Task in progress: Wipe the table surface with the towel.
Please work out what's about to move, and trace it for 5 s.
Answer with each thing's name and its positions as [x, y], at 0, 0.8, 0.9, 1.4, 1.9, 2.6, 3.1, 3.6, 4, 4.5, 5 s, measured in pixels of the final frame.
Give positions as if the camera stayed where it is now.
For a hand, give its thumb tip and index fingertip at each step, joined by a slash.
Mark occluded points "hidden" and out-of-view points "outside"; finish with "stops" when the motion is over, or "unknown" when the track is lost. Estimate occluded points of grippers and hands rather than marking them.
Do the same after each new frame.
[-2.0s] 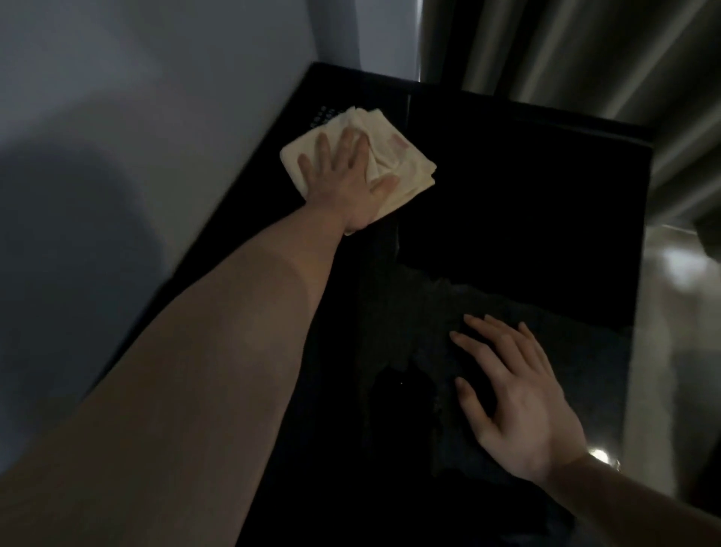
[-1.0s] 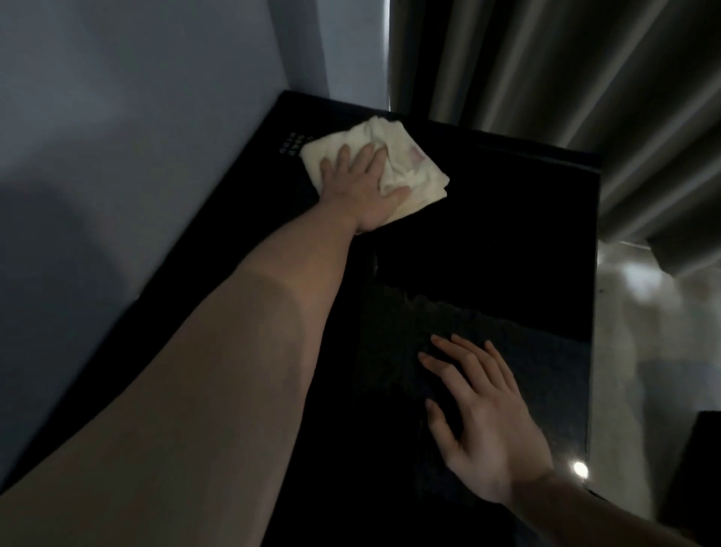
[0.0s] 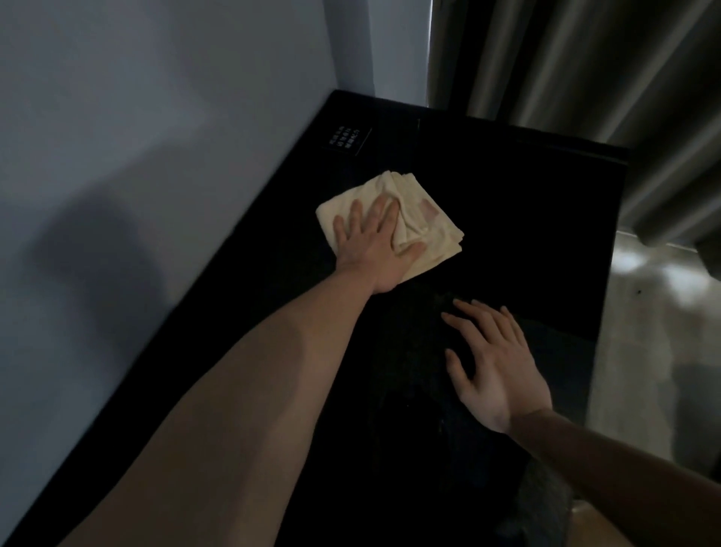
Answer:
folded pale yellow towel: [390, 226] [328, 332] [303, 359] outside outside outside outside outside outside outside outside
left hand: [421, 242]/[391, 201] [354, 362]/[319, 311] [331, 392]/[295, 338] outside outside outside outside outside outside outside outside
right hand: [449, 350]/[447, 314] [417, 417]/[414, 367] [403, 465]/[402, 406] outside outside outside outside outside outside outside outside

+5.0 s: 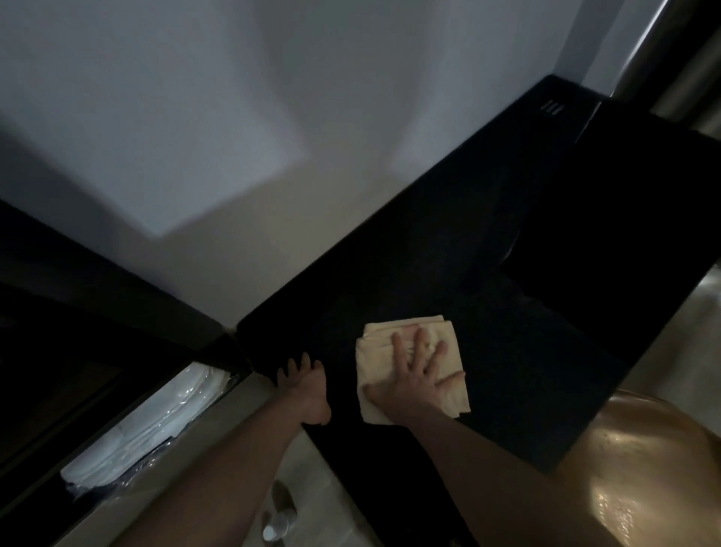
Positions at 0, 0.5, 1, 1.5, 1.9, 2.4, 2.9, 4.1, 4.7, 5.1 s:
folded pale yellow towel: [410, 370] [462, 292] [530, 213] [535, 213] [537, 245] [576, 172] [608, 126] [657, 174] [577, 249] [467, 331]
left hand: [320, 420]/[315, 357] [371, 341]/[373, 283] [452, 277]/[433, 217] [454, 270]/[438, 205] [456, 264]/[440, 202] [486, 211]/[488, 162] [485, 200]/[493, 149] [483, 199]/[492, 155] [473, 283]/[479, 234] [382, 351]/[391, 315]
right hand: [361, 388]/[396, 334] [413, 292]/[456, 260] [484, 209]/[526, 191] [492, 215]/[529, 190] [491, 243]/[534, 217] [533, 169]/[572, 154] [566, 126]/[603, 111] [614, 168]/[649, 158] [536, 251]/[569, 222] [432, 349]/[450, 302]

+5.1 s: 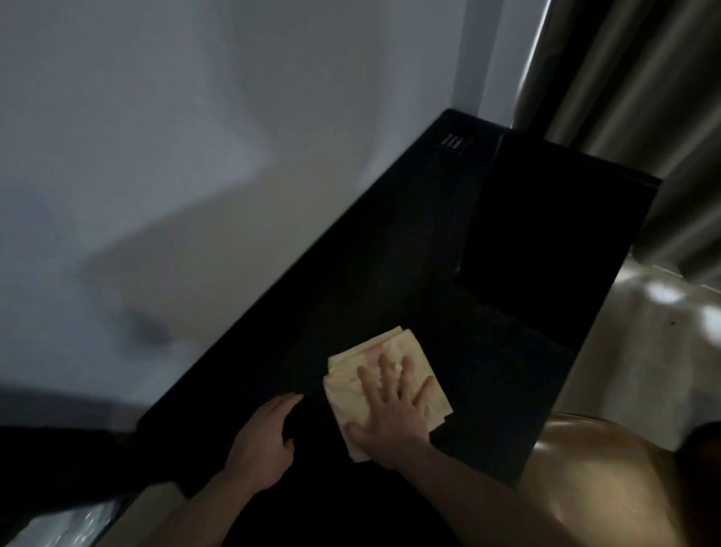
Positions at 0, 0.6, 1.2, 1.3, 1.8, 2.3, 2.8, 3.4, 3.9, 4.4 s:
folded pale yellow towel: [385, 394] [305, 516] [316, 513] [317, 520] outside outside outside [424, 521] [433, 515] [457, 477]
left hand: [293, 436]/[302, 390] [298, 543]/[309, 471] outside/[319, 470] outside/[320, 486] outside outside outside outside/[447, 497] outside/[323, 504] [350, 530]/[348, 450]
right hand: [348, 424]/[364, 364] outside/[353, 474] outside/[472, 546] outside outside outside outside outside outside/[420, 508] [381, 498]/[436, 458]

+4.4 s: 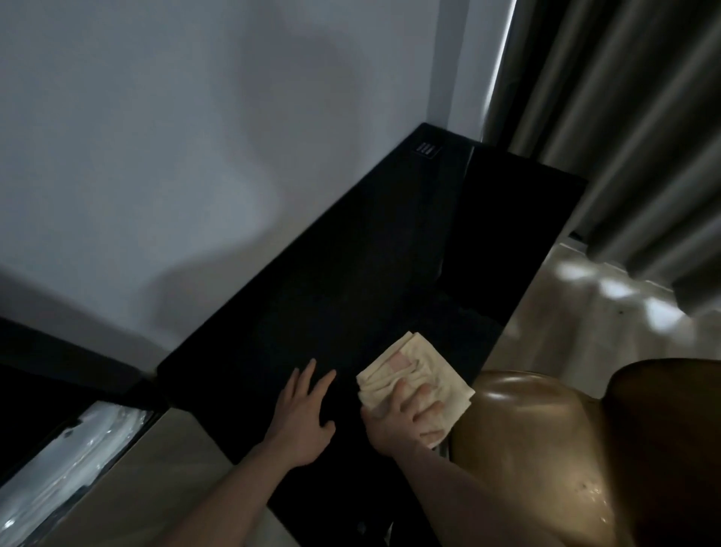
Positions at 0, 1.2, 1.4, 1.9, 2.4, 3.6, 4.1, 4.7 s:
folded pale yellow towel: [416, 390] [532, 229] [545, 206] [557, 184] [492, 234] [487, 160] [455, 171] [443, 242]
left hand: [333, 419]/[333, 365] [412, 266]/[408, 220] [412, 262]/[411, 217] [410, 260]/[414, 216] [411, 260]/[414, 215] [410, 258]/[417, 214] [412, 257]/[418, 211] [395, 289]/[391, 248]
right hand: [357, 404]/[401, 382] [502, 236]/[528, 227] [515, 213]/[541, 205] [528, 191]/[549, 181] [467, 256]/[479, 233] [458, 165]/[475, 155] [442, 187]/[444, 171] [425, 263]/[431, 239]

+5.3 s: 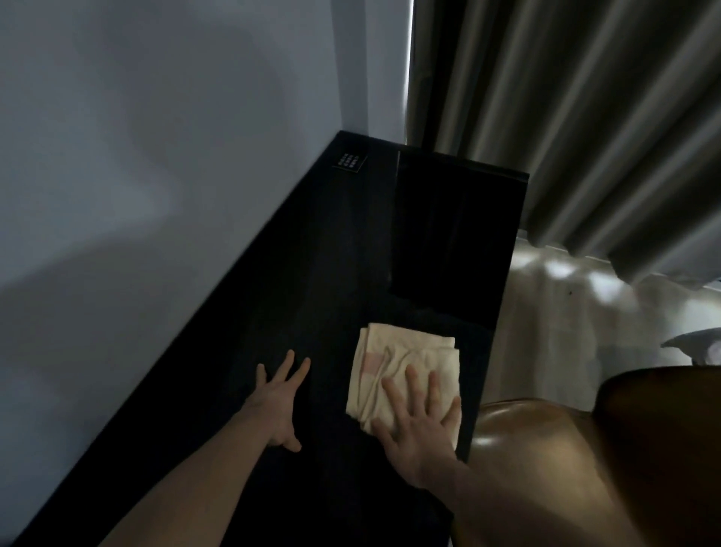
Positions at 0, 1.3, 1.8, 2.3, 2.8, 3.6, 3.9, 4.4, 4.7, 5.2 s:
folded pale yellow towel: [404, 382] [383, 287] [316, 497] [312, 465] [324, 296] [282, 303] [214, 409] [153, 545] [166, 529] outside
left hand: [297, 450]/[305, 357] [297, 436]/[279, 351] outside/[167, 480] outside/[140, 490] outside/[146, 467] outside/[131, 464] outside/[80, 507] outside/[155, 543] [259, 541]/[196, 465] outside/[219, 511]
right hand: [376, 419]/[388, 377] [364, 329]/[367, 292] outside/[289, 508] [259, 515]/[307, 432] [283, 324]/[320, 284] [249, 338]/[273, 292] [190, 470]/[195, 397] outside/[178, 497] [348, 509]/[349, 432] [364, 522]/[363, 446]

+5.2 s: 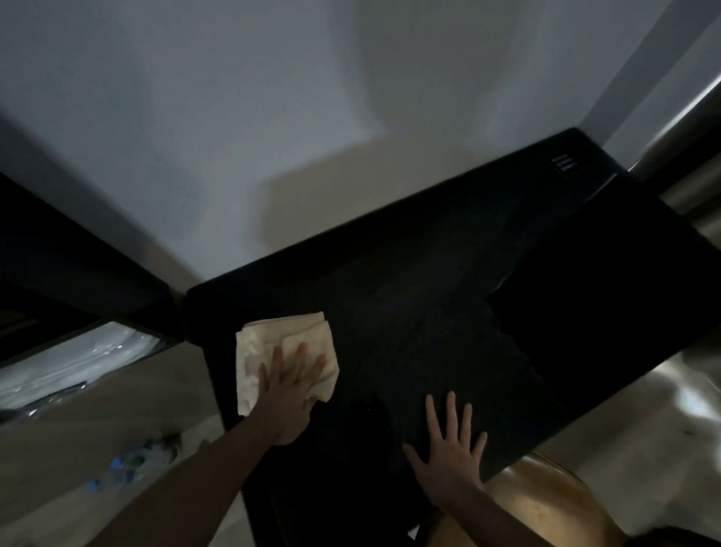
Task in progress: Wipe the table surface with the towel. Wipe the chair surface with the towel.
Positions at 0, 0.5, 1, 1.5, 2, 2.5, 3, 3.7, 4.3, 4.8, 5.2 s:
folded pale yellow towel: [285, 363] [298, 478] [320, 399] [361, 294] [411, 423] [458, 345] [497, 269] [492, 389] [305, 543] outside outside
left hand: [313, 397]/[320, 357] outside/[336, 487] [358, 440]/[352, 378] [406, 310]/[384, 274] [437, 486]/[455, 431] [490, 384]/[497, 342] [545, 302]/[528, 259] [517, 473]/[536, 400] outside outside outside
right hand: [403, 441]/[431, 395] [407, 517]/[437, 463] [437, 497]/[472, 453] [461, 448]/[491, 418] [500, 469]/[522, 440] [539, 453]/[559, 423] [540, 420]/[567, 398] [538, 519]/[566, 495] outside outside outside

